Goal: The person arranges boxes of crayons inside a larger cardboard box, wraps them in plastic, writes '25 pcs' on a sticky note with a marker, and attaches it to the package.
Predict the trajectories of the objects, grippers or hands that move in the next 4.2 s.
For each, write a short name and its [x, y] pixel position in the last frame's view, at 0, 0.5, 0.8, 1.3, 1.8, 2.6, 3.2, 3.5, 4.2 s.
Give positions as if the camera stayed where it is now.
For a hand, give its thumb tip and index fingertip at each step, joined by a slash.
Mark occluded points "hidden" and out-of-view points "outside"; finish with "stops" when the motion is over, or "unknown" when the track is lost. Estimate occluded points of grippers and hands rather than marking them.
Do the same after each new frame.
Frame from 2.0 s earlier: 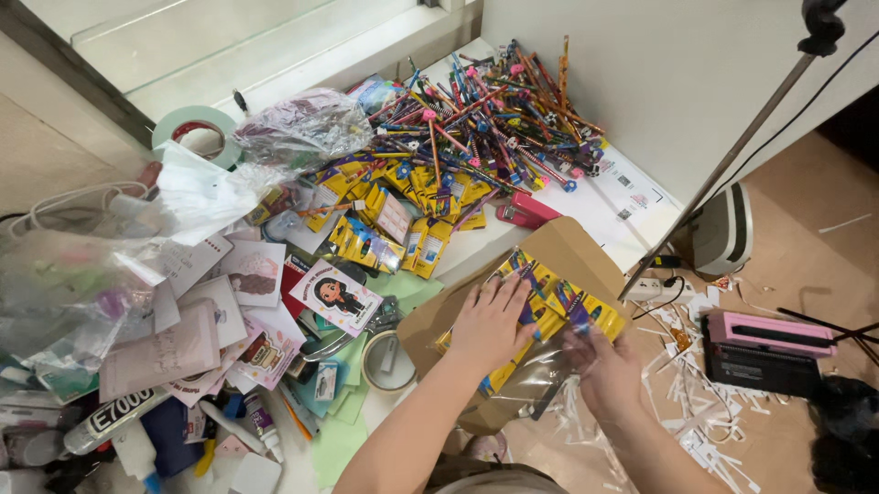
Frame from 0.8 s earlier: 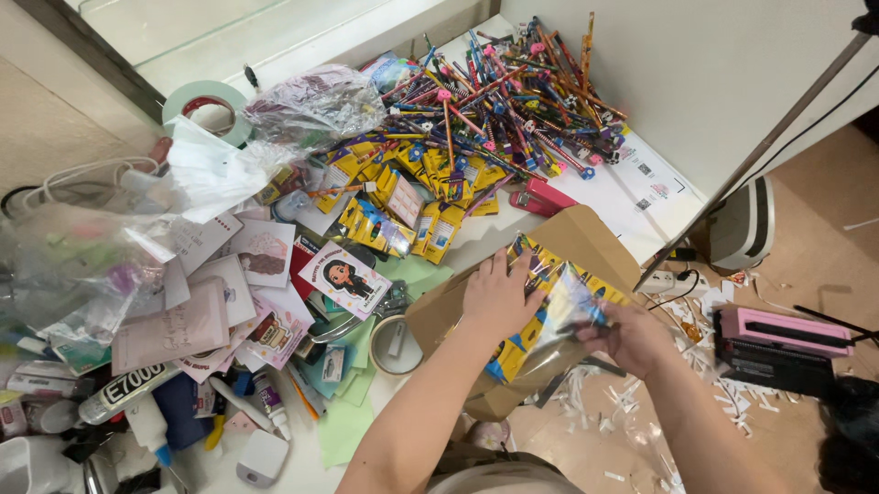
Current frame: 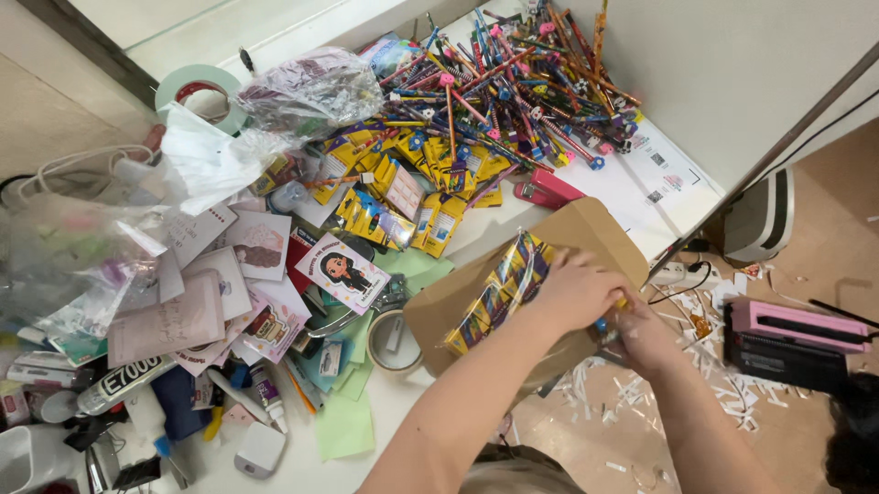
clear plastic bag: [536, 316] [551, 323] [554, 318] [551, 320] [530, 306] [546, 323] [542, 320] stops
stack of yellow crayon boxes: [611, 305] [601, 288] [594, 281] [586, 274] [595, 287] [566, 273] [558, 275] [549, 267] [528, 258]
left hand: [623, 292]/[625, 287] [591, 264]/[585, 242] [550, 268]/[542, 238] [577, 288]/[565, 242] [594, 266]/[586, 269] [540, 293]/[526, 245] [565, 318]/[554, 251] [546, 264]/[533, 228] [532, 271]/[505, 216]
right hand: [597, 309]/[598, 289] [600, 300]/[614, 297] [607, 292]/[602, 289] [591, 281]/[585, 280] [583, 301]/[580, 306] [584, 305]/[586, 297] [559, 282]/[562, 289] [560, 295]/[565, 291] [553, 307]/[556, 281]

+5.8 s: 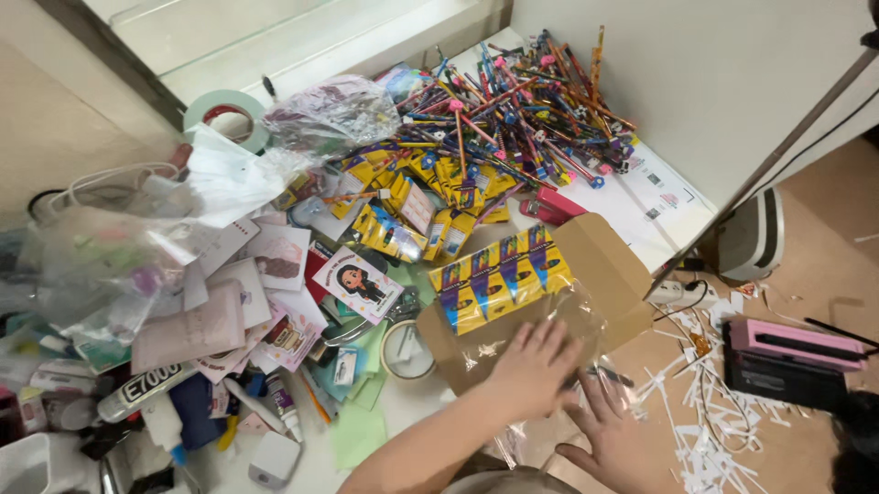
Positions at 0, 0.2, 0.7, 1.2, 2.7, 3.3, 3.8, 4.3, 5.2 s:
clear plastic bag: [529, 336] [527, 338] [544, 345] [560, 348] [557, 346] [548, 335] [541, 343] [533, 343] [530, 335]
stack of yellow crayon boxes: [457, 296] [457, 296] [457, 296] [457, 296] [505, 261] stops
stack of yellow crayon boxes: [375, 226] [375, 226] [375, 226] [378, 226] outside [579, 493] [537, 463] [511, 373] [494, 325]
left hand: [576, 384]/[581, 338] [559, 396]/[573, 361] [492, 274]/[469, 272] [404, 247]/[361, 224] [541, 316]/[549, 280] [486, 411]/[500, 377] [485, 425]/[489, 423] [472, 425]/[485, 402] [456, 426]/[473, 403]
right hand: [558, 446]/[563, 390] [578, 444]/[587, 395] [639, 408]/[635, 410] unknown

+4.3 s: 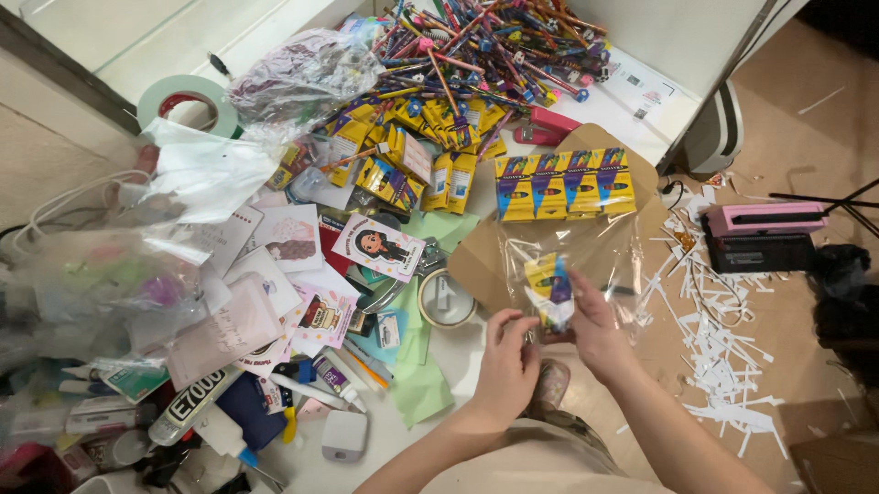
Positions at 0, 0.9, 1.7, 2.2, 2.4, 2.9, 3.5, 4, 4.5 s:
clear plastic bag: [570, 254] [561, 251] [560, 257] [566, 261] [566, 261] [566, 256] [559, 247] [561, 244] [552, 246]
stack of yellow crayon boxes: [549, 292] [517, 255] stops
stack of yellow crayon boxes: [389, 184] [389, 184] [389, 183] [497, 298] [563, 366] [565, 371] [559, 258] [558, 261] [537, 255]
left hand: [529, 347]/[536, 323] [513, 353]/[524, 328] [380, 182]/[327, 175] [484, 293]/[470, 269] [562, 356]/[551, 325] [535, 319]/[547, 302] [544, 328]/[562, 328] [534, 340]/[542, 341] [529, 337]/[538, 340]
right hand: [564, 309]/[564, 266] [518, 287]/[518, 256] [543, 367]/[534, 349] [574, 400]/[556, 363] [565, 386]/[553, 351] [582, 380]/[580, 374] [578, 285]/[569, 254] [563, 313]/[554, 283] [537, 281]/[536, 270]

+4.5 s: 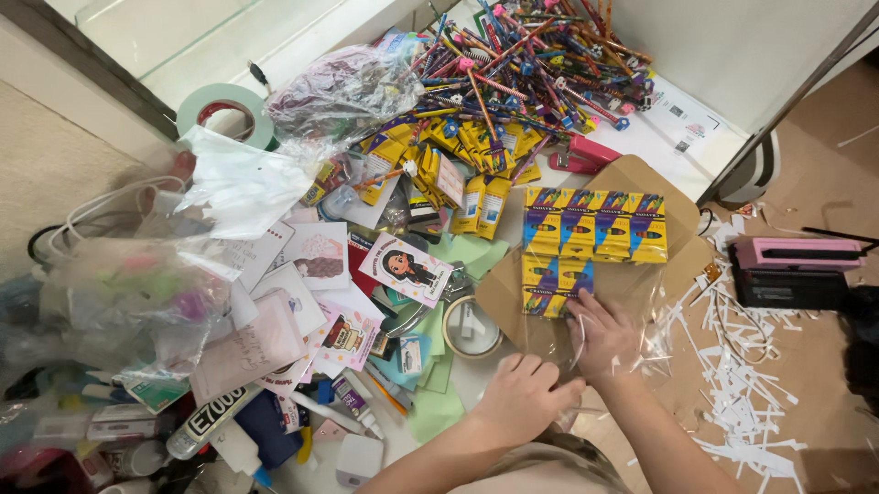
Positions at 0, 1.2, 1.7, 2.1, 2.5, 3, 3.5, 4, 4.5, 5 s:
stack of yellow crayon boxes: [470, 204] [628, 350] [632, 429] [598, 398] [605, 320] [612, 293] [610, 286] stops
small clear case with pink label: [450, 180] [450, 180] [450, 180] [450, 180] [450, 180] [450, 180] [450, 180] [450, 180] [450, 180] [454, 207]
left hand: [567, 382]/[577, 386] [598, 369]/[601, 330] [595, 373]/[624, 354] [598, 350]/[622, 341] [648, 356]/[647, 360] [621, 369]/[634, 369] [619, 368]/[617, 384] [607, 377]/[625, 368] [452, 243]/[443, 226] [456, 237]/[454, 219]
right hand: [572, 317]/[571, 305] [626, 407]/[616, 376] [656, 450]/[640, 434] [622, 425]/[619, 403] [624, 363]/[626, 339] [625, 325]/[627, 299] [581, 325]/[594, 296] [557, 348]/[581, 308] [617, 414]/[610, 402] [592, 424]/[583, 412]

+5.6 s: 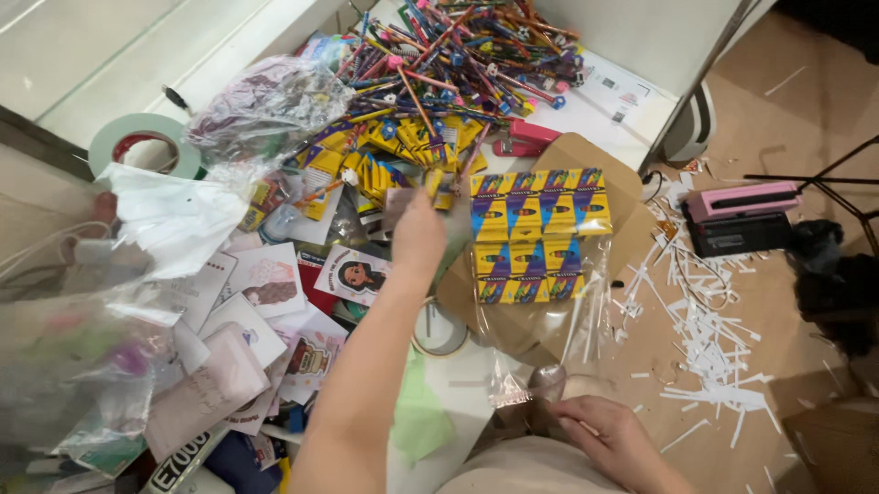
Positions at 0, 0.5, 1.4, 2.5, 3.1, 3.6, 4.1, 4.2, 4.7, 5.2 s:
clear plastic bag: [541, 279] [544, 285] [553, 271] [544, 261] [558, 254] [554, 249] [546, 250] [544, 253] [545, 250] [540, 259]
stack of yellow crayon boxes: [439, 189] [610, 354] [589, 294] [590, 263] [611, 255] [612, 251] [607, 250] [597, 263] stops
left hand: [427, 216]/[425, 196] [587, 380]/[591, 368] [584, 357]/[606, 335] [581, 293]/[573, 250] [579, 287]/[574, 247] [587, 279]/[594, 261] [599, 304]/[601, 264] [629, 325]/[625, 273] [621, 322]/[648, 295] [598, 338]/[635, 318]
right hand: [565, 423]/[552, 410] [608, 397]/[605, 371] [590, 333]/[603, 317] [577, 291]/[593, 290] [601, 287]/[612, 295] [610, 297]/[613, 287] [609, 329]/[603, 296] [596, 337]/[605, 299] [594, 351]/[589, 320] [577, 364]/[575, 337]

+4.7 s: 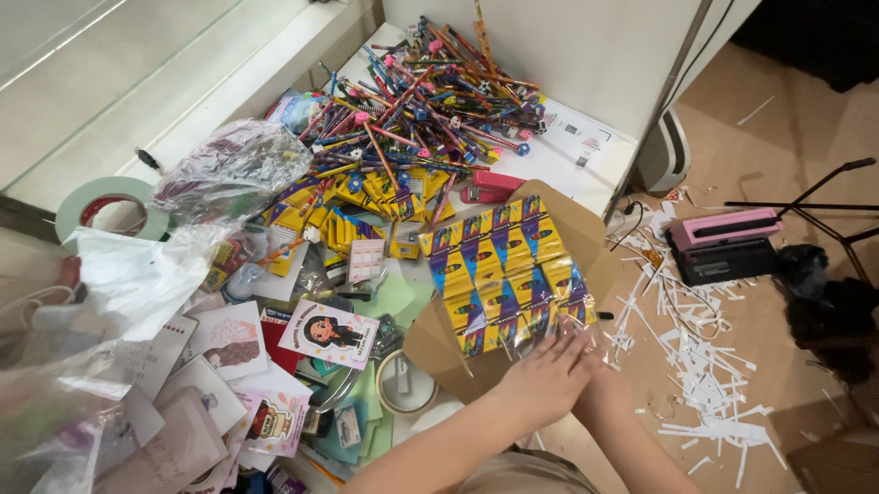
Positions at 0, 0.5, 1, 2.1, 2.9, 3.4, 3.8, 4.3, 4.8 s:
clear plastic bag: [510, 296] [509, 303] [500, 326] stops
bunch of yellow crayon boxes: [338, 228] [338, 228] [338, 228] [338, 228] [349, 233] [430, 350] [352, 353] [603, 424] [540, 488]
small clear case with pink label: [365, 261] [365, 261] [365, 261] [358, 264] [409, 343] [448, 403] [349, 447] stops
left hand: [576, 375]/[602, 347] [551, 394]/[589, 372] [498, 350]/[498, 309] [416, 272]/[404, 251] [355, 248]/[342, 228] [427, 374]/[423, 338] [340, 368]/[332, 348] [468, 443]/[476, 391] [453, 413]/[471, 387]
right hand: [568, 396]/[561, 364] [556, 409]/[552, 380] [477, 418]/[480, 371] [560, 455]/[535, 428] [556, 446]/[540, 415] [473, 389]/[462, 374] [361, 386]/[357, 355] [613, 418]/[594, 406] outside/[532, 471]

